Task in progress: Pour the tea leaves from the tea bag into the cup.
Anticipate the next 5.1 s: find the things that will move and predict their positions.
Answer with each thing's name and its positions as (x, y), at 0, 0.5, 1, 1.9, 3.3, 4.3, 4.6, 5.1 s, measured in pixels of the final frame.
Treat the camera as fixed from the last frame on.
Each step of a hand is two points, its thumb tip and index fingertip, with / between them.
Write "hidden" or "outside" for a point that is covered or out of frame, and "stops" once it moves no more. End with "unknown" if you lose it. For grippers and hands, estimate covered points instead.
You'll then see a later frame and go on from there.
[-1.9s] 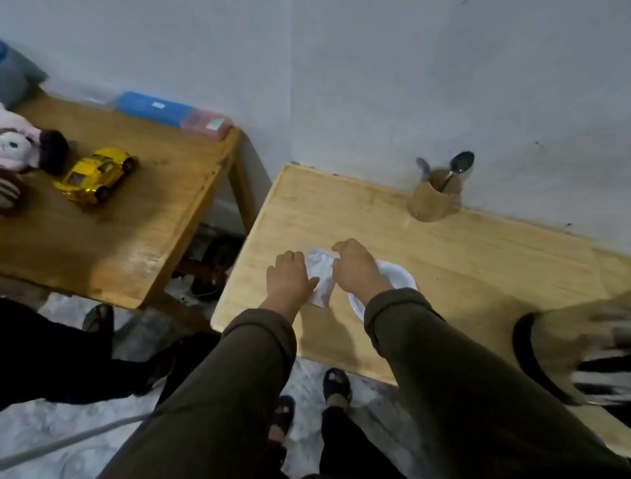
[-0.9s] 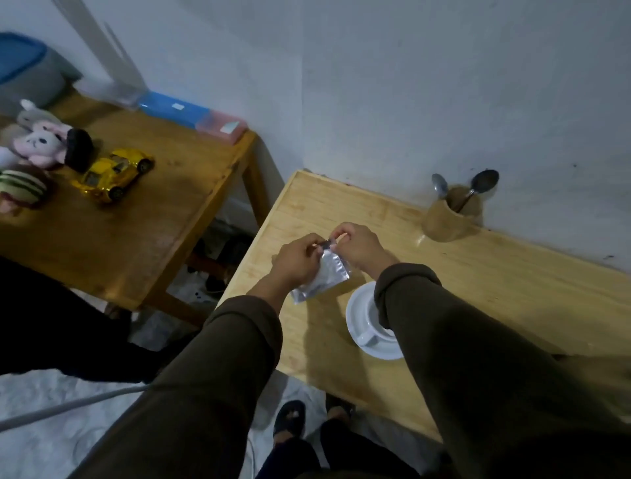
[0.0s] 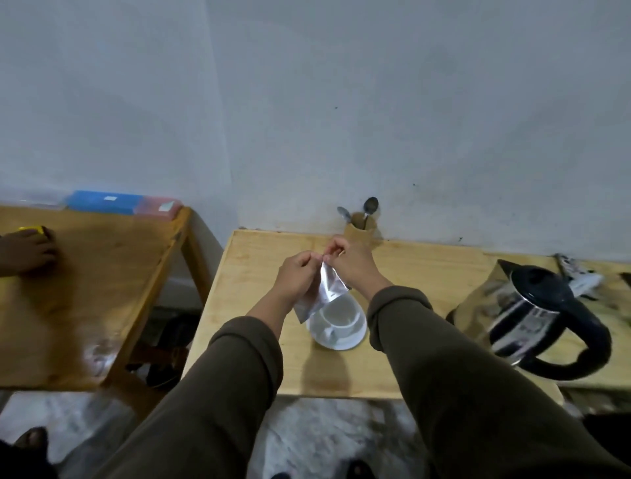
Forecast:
silver foil tea sachet: (321, 289) (327, 290) (322, 287) (340, 312) (343, 289) stops
left hand: (319, 258)/(327, 267) (327, 258)/(333, 268) (311, 255)/(322, 261) (330, 295)/(319, 302) (333, 294)/(334, 295) (333, 294)/(331, 299) (331, 291)/(329, 292) (327, 288)/(334, 281)
right hand: (326, 257)/(325, 256) (329, 256)/(328, 256) (342, 274)/(341, 275) (357, 317)/(354, 314) (356, 292)/(368, 296) (352, 294)/(363, 294) (350, 296)/(359, 300) (357, 298)/(363, 303)

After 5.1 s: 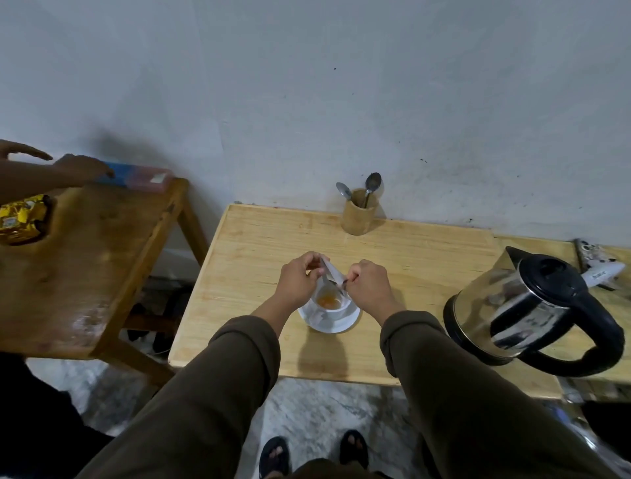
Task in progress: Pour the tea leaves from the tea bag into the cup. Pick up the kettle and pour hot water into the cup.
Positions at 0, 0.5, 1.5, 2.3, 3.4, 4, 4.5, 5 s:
silver foil tea sachet: (331, 274) (332, 278) (273, 292) (268, 297) (265, 305) stops
steel electric kettle with black handle: (525, 311) (525, 311) (525, 311) (525, 311) (525, 311) (525, 311) (525, 311) (504, 301)
left hand: (317, 270)/(326, 263) (315, 270)/(317, 271) (255, 303)/(260, 304) (268, 310)/(266, 302) (311, 260)/(308, 281) (322, 311)/(316, 298) (335, 313)/(319, 303) (327, 318)/(314, 307)
right hand: (349, 282)/(353, 288) (348, 279)/(349, 287) (277, 299)/(274, 308) (280, 295)/(279, 295) (349, 277)/(348, 277) (357, 302)/(349, 296) (495, 295)/(481, 275) (581, 333)/(592, 324)

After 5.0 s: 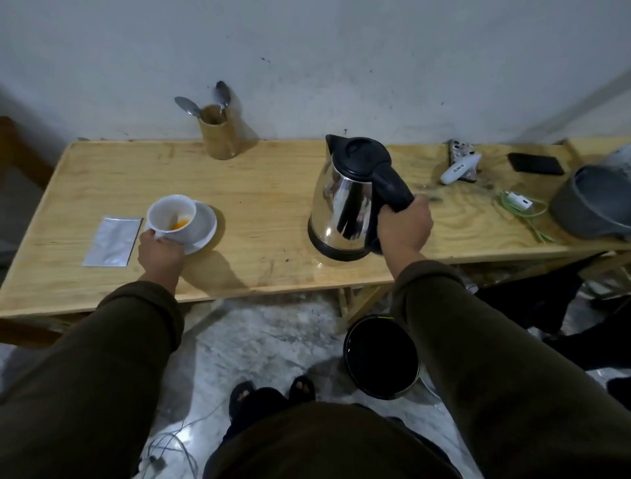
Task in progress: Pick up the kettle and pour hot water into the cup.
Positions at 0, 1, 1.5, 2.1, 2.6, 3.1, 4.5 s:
steel electric kettle with black handle: (353, 200) (264, 208) (255, 219) (248, 228) (248, 228) (244, 225) (245, 223)
left hand: (166, 239)/(157, 233) (156, 236)/(157, 237) (151, 236)/(156, 241) stops
right hand: (388, 207)/(401, 198) (289, 182)/(285, 172) (252, 179)/(243, 172) (234, 178)/(232, 171) (236, 176)/(233, 170) (228, 170)/(229, 163) (247, 173)/(242, 168)

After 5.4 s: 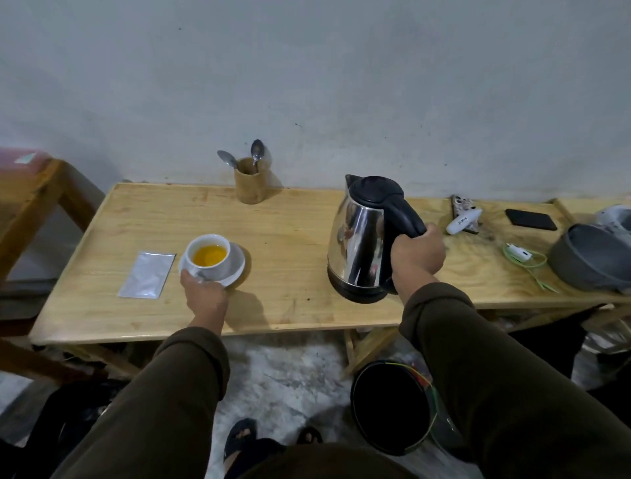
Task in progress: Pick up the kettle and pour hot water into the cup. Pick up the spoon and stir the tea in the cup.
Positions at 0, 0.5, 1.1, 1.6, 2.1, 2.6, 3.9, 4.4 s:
metal spoon: (234, 163) (234, 163) (234, 163) (234, 163) (234, 163) (234, 163) (211, 186) (217, 254)
left hand: (207, 279)/(184, 269) (212, 283)/(184, 271) (209, 286)/(184, 273) (198, 281)/(187, 271) (187, 271)/(187, 273) (191, 265)/(193, 275) (195, 271)/(198, 277) (194, 266)/(196, 280)
right hand: (410, 242)/(408, 230) (410, 255)/(412, 246) (400, 268)/(404, 258) (371, 262)/(405, 265) (262, 212)/(264, 215) (235, 164)/(242, 170) (214, 180)/(218, 184) (228, 246)/(227, 248)

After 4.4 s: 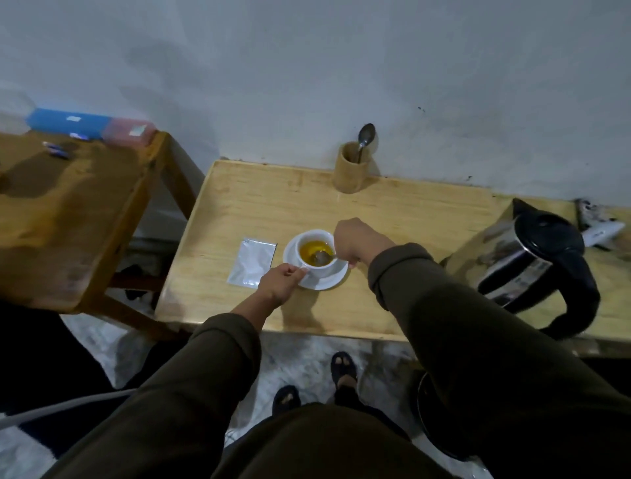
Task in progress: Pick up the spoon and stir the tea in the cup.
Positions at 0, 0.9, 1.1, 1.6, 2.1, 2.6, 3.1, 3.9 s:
metal spoon: (331, 256) (322, 241) (327, 247) (317, 244) (318, 240) (317, 239) (316, 239) (325, 236)
right hand: (346, 250)/(346, 253) (333, 229)/(326, 231) (338, 229)/(328, 235) (329, 229)/(320, 232) (331, 228)/(321, 231) (327, 228)/(317, 232) (327, 227)/(316, 231) (334, 222)/(322, 227)

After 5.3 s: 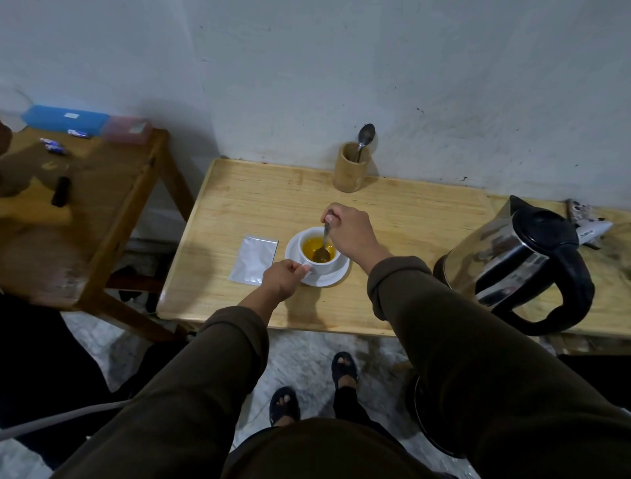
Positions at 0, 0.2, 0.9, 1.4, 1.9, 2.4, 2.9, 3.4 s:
metal spoon: (324, 240) (324, 228) (319, 238) (320, 236) (341, 257) (364, 277) (380, 273) (375, 274)
left hand: (309, 262)/(302, 273) (309, 263)/(301, 274) (309, 262)/(301, 272) (309, 262)/(301, 274) (307, 263)/(302, 273) (308, 267)/(300, 273) (318, 281)/(302, 272) (316, 280)/(300, 271)
right hand: (333, 216)/(323, 224) (334, 214)/(323, 219) (330, 220)/(319, 226) (330, 227)/(319, 229) (351, 248)/(349, 259) (380, 304)/(383, 293) (386, 300)/(389, 296) (368, 297)/(380, 302)

